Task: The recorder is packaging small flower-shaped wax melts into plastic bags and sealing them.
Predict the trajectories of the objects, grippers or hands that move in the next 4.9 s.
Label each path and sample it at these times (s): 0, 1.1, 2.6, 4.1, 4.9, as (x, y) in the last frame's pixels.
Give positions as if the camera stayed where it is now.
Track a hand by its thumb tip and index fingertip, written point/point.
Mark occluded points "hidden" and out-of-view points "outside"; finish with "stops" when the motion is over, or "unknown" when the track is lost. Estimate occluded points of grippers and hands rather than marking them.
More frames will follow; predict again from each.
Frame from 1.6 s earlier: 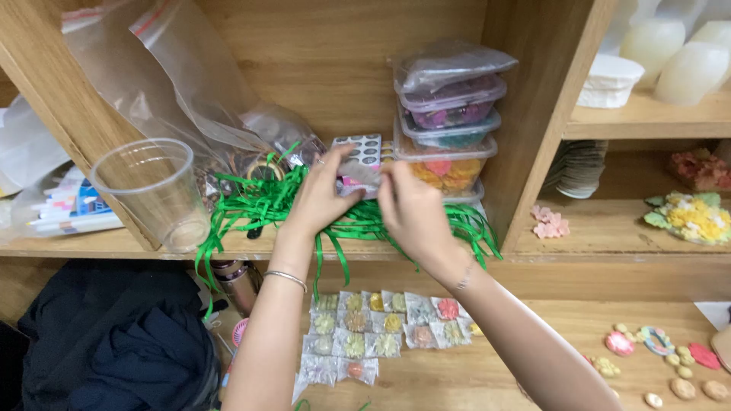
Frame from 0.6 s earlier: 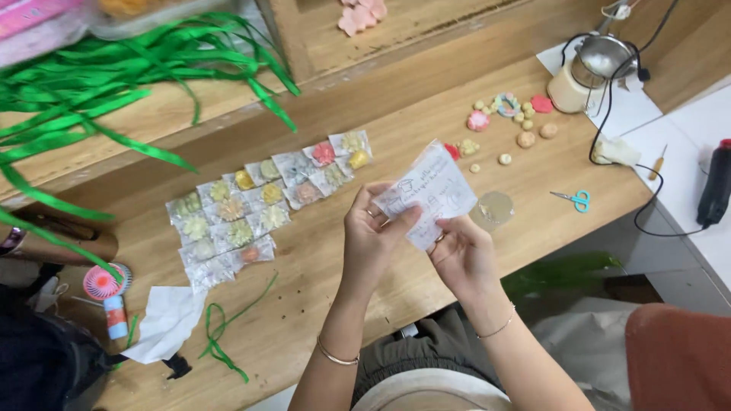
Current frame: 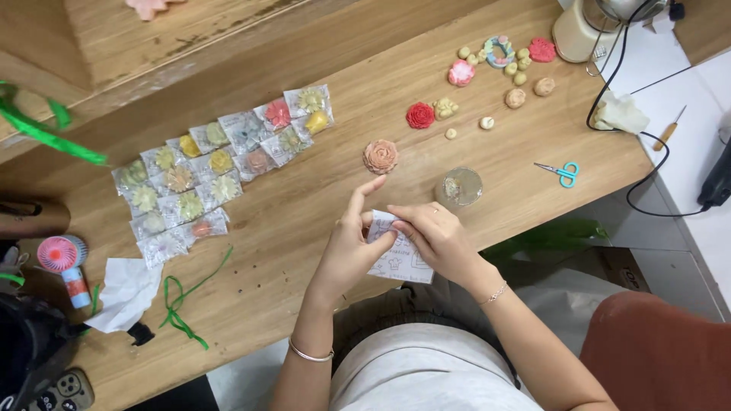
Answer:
clear plastic bag with printed card: (399, 249) (448, 231) (483, 175) (461, 174) (467, 176)
left hand: (395, 233)/(383, 180) (421, 197)/(421, 198) (507, 213)/(461, 146) (466, 199)/(436, 145) (467, 205)/(445, 147)
right hand: (398, 228)/(393, 211) (431, 217)/(432, 189) (509, 205)/(491, 200) (517, 63)/(517, 43) (531, 66)/(545, 39)

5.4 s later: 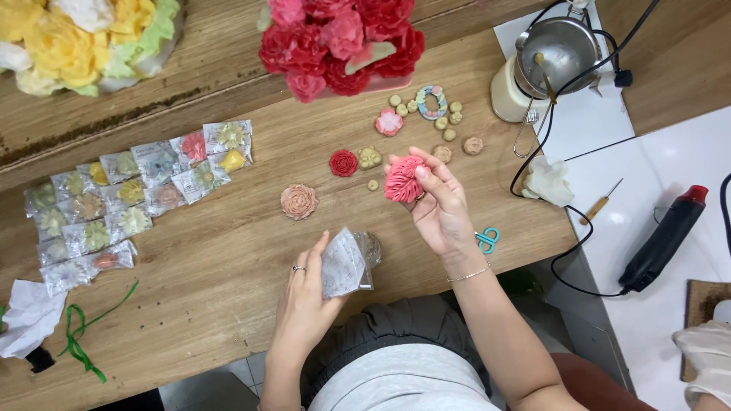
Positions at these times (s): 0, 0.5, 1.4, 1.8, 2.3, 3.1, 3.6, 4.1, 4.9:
clear plastic bag with printed card: (345, 264) (304, 257) (310, 271) (320, 263) (321, 279) (342, 280) (320, 282) (275, 295) (237, 284)
pink leaf-shaped wax melt: (404, 179) (392, 240) (402, 290) (408, 280) (417, 265) (391, 247) (357, 262) (304, 278) (271, 281)
left hand: (345, 294)/(322, 232) (312, 282)/(285, 232) (315, 296)/(287, 245) (319, 294)/(301, 239) (330, 302)/(302, 255) (355, 301)/(326, 252) (312, 296)/(330, 266) (268, 298)/(285, 282) (232, 286)/(258, 263)
right hand: (421, 171)/(414, 148) (389, 202)/(378, 220) (385, 268)/(361, 235) (401, 272)/(366, 244) (400, 250)/(392, 239) (413, 236)/(387, 215) (364, 253)/(347, 242) (350, 253)/(347, 235) (334, 281)/(336, 281)

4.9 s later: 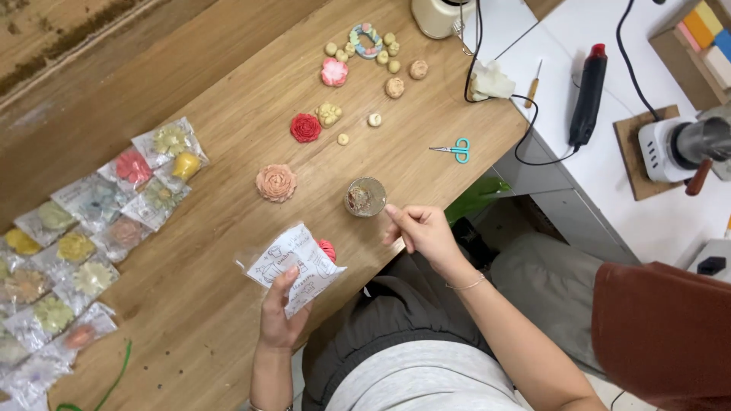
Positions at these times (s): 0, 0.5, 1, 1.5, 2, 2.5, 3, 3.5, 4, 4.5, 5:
clear plastic bag with printed card: (292, 267) (269, 254) (287, 250) (325, 259) (353, 268) (376, 255) (374, 254) (350, 278) (321, 274) (324, 250) (334, 246)
pink leaf-shaped wax melt: (326, 250) (308, 239) (336, 231) (385, 221) (409, 221) (435, 207) (432, 206) (403, 225) (362, 232) (333, 238) (308, 243)
wooden-handled awl: (533, 87) (533, 87) (533, 87) (533, 87) (607, 79) (540, 122) (547, 126) (531, 100) (569, 92) (385, 183) (381, 191)
left hand: (291, 268)/(302, 240) (264, 257)/(276, 228) (279, 254)/(288, 226) (310, 263)/(311, 235) (341, 271)/(335, 247) (367, 260)/(347, 237) (366, 262)/(346, 237) (343, 286)/(326, 261) (311, 277)/(304, 256) (321, 250)/(327, 240) (343, 254)/(323, 239)
right hand: (386, 223)/(386, 225) (402, 224)/(401, 196) (469, 171)/(463, 151) (536, 99)/(544, 94) (562, 105)/(565, 92) (518, 141)/(517, 130) (517, 136)/(524, 135) (501, 116)/(508, 117) (534, 103)/(533, 110) (374, 192)/(370, 190) (378, 196)/(375, 191)

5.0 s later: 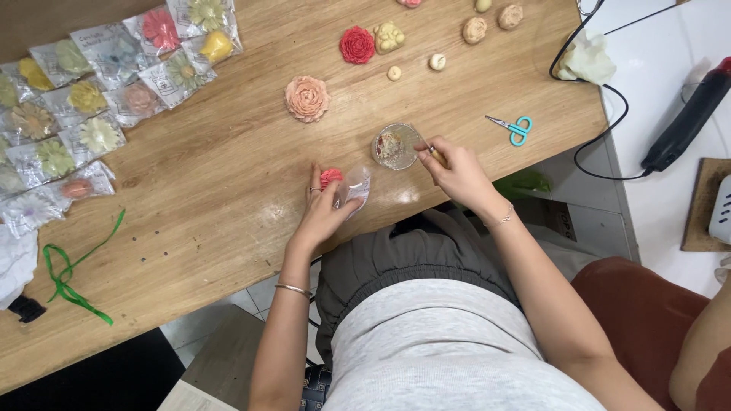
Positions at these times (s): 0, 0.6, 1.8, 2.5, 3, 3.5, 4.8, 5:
clear plastic bag with printed card: (353, 190) (313, 171) (379, 205) (379, 205) (379, 205) (379, 205) (384, 200) (382, 206)
pink leaf-shaped wax melt: (331, 178) (347, 181) stops
wooden-handled awl: (432, 150) (479, 163) (488, 167) (487, 170) (478, 175) (476, 173) (475, 117) (470, 120)
left hand: (359, 201)/(342, 180) (327, 181)/(288, 160) (466, 186)/(475, 171) (472, 185)/(482, 154) (466, 182)/(477, 157) (458, 175)/(475, 156) (392, 213)/(371, 166) (393, 216)/(365, 170)
right hand: (420, 154)/(417, 148) (488, 150)/(467, 149) (511, 160)/(498, 158) (499, 176)/(485, 168) (493, 177)/(479, 168) (491, 174)/(476, 163) (475, 129)/(484, 124) (471, 129)/(487, 118)

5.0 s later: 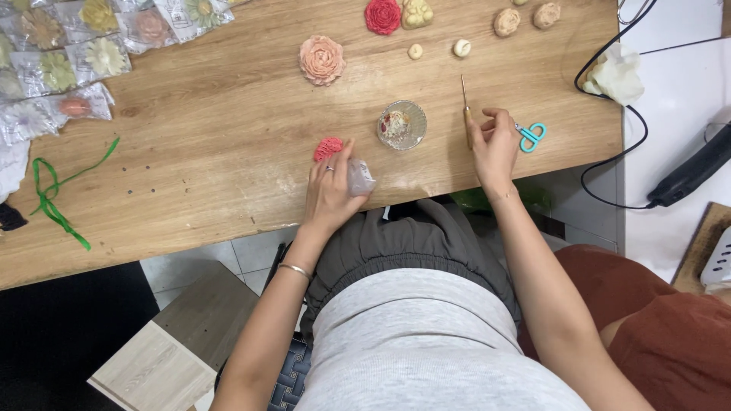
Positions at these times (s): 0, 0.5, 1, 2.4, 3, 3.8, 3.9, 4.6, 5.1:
clear plastic bag with printed card: (359, 178) (349, 209) (261, 203) (316, 226) (327, 266) (314, 208) (309, 199) (258, 195) (262, 192)
pink leaf-shaped wax melt: (328, 148) (328, 148) (335, 154) (405, 111) (399, 118) (421, 125) (417, 127) (308, 178) (308, 186)
wooden-handled awl: (467, 114) (472, 140) stops
left hand: (372, 195)/(352, 141) (377, 225)/(351, 162) (299, 215)/(248, 171) (337, 229)/(280, 187) (348, 264)/(287, 240) (334, 212)/(280, 163) (332, 208)/(278, 152) (306, 211)/(254, 136) (301, 214)/(247, 138)
right hand: (467, 124)/(485, 116) (363, 204)/(353, 190) (336, 178)/(338, 130) (448, 106)/(391, 88) (437, 90)/(387, 78) (446, 102)/(393, 139) (446, 105)/(389, 141) (303, 185)/(308, 158) (317, 187)/(312, 165)

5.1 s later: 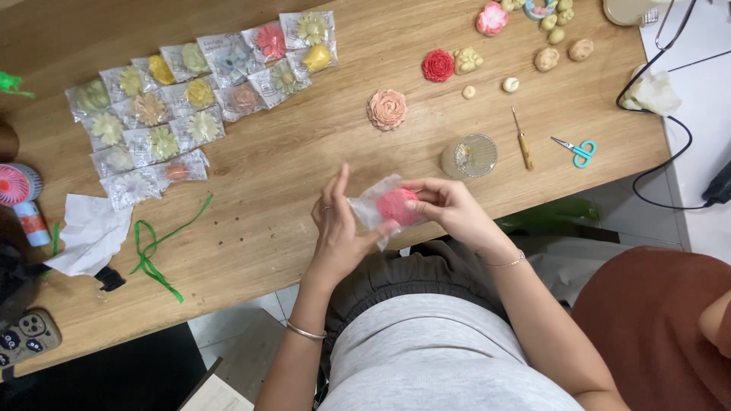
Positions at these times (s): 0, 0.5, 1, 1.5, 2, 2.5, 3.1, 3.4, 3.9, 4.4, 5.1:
clear plastic bag with printed card: (382, 208) (415, 198) (380, 195) (380, 203) (365, 217) (376, 224) (392, 231) (397, 232) (394, 246) (302, 213) (285, 211)
pink leaf-shaped wax melt: (397, 205) (405, 190) (369, 192) (367, 203) (352, 219) (364, 233) (383, 237) (389, 241) (392, 252) (305, 229) (284, 217)
left hand: (397, 231)/(346, 167) (386, 202)/(393, 184) (364, 195)/(367, 187) (361, 207)/(361, 199) (341, 222)/(344, 212) (379, 230)/(362, 216) (398, 237)/(383, 226) (395, 241)/(380, 227) (380, 233)/(380, 224) (267, 211)/(292, 200) (253, 204)/(269, 196)
right hand: (409, 204)/(397, 187) (420, 202)/(422, 179) (424, 189)/(412, 197) (401, 211)/(410, 195) (415, 206)/(403, 199) (400, 230)/(401, 225) (414, 233)/(422, 222) (434, 193)/(430, 195) (394, 191)/(391, 195) (314, 196)/(314, 144) (317, 188)/(318, 191)

